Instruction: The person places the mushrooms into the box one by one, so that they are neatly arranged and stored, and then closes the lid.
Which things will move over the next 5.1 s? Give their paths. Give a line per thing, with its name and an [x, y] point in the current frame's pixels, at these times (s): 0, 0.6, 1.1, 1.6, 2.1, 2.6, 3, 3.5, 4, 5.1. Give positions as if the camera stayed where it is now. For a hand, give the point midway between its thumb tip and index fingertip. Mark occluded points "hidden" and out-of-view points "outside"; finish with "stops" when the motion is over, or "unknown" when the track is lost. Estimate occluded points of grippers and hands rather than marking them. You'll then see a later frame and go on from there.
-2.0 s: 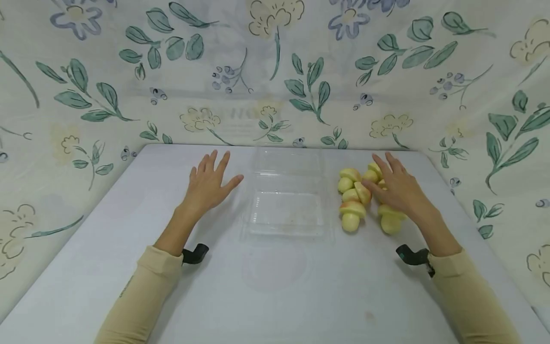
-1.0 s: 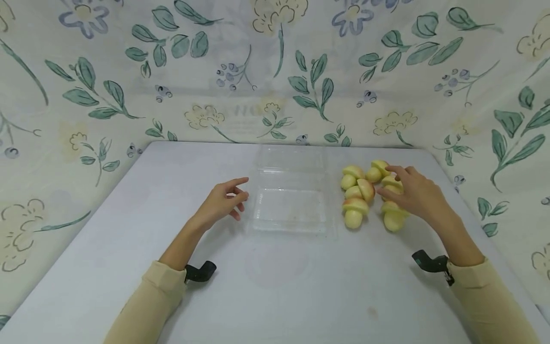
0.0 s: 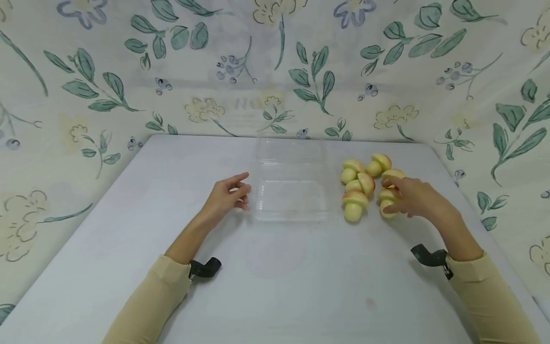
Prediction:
pale yellow mushroom with reddish cap: [389, 203] [386, 201] [386, 198] [387, 193] [384, 181] [362, 167] [348, 162] [333, 163] [326, 167] [306, 170]
right hand: [366, 199] [366, 201] [365, 198] [367, 194] [365, 182] [344, 167] [330, 163] [315, 165] [307, 169] [287, 172]

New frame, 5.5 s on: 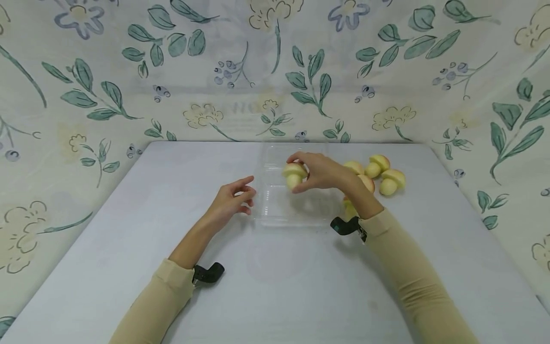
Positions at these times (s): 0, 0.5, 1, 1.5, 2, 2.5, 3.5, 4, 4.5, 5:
pale yellow mushroom with reddish cap: [295, 175] [284, 178] [277, 185] [274, 187] stops
right hand: [277, 177] [266, 180] [260, 186] [257, 189] [258, 189] [259, 187] [283, 170] [320, 162] [346, 168] [357, 171]

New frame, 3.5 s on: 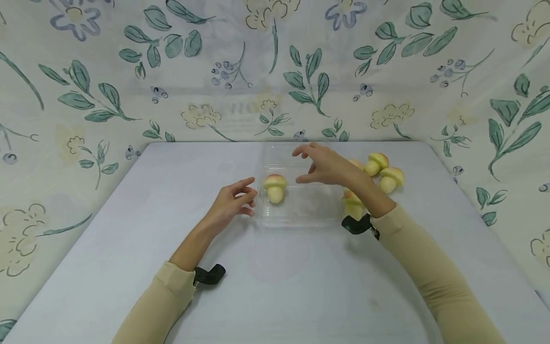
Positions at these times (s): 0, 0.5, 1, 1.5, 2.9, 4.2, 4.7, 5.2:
right hand: [281, 169] [318, 161] [344, 166] [356, 170] [369, 171] [369, 177] stops

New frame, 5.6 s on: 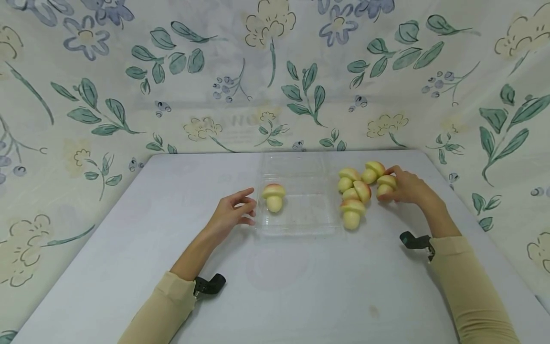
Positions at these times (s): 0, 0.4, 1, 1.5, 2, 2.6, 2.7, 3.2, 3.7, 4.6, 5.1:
pale yellow mushroom with reddish cap: [387, 187] [387, 186] [389, 178] [387, 174] [379, 174] [366, 178] [362, 179] [351, 182] [337, 179] [314, 183] [304, 187]
right hand: [367, 185] [366, 184] [370, 177] [367, 174] [359, 174] [346, 178] [343, 179] [332, 184] [317, 181] [294, 184] [285, 188]

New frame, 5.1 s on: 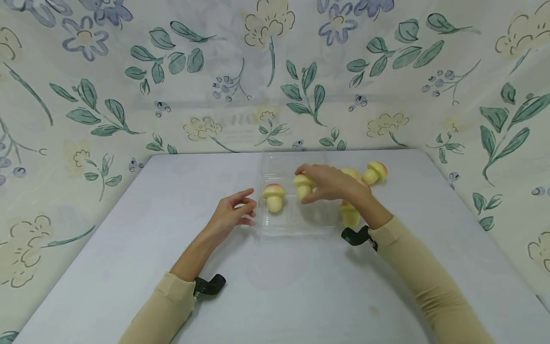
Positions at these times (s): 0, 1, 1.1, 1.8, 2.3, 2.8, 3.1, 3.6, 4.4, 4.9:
pale yellow mushroom with reddish cap: [304, 187] [296, 195] stops
right hand: [285, 188] [277, 196] [278, 196] [278, 196] [280, 197] [281, 193] [282, 191] [281, 185] [298, 176] [314, 173]

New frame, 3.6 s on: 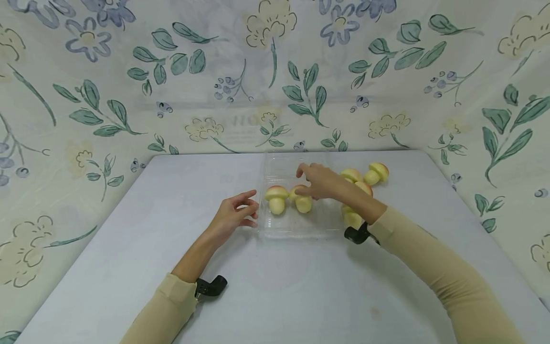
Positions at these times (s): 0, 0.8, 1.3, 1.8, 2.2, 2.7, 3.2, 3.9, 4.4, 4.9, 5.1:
right hand: [283, 185] [300, 177] [315, 174] [333, 163] [340, 162] [353, 159] [362, 162] [363, 167] [365, 168] [364, 171] [362, 172]

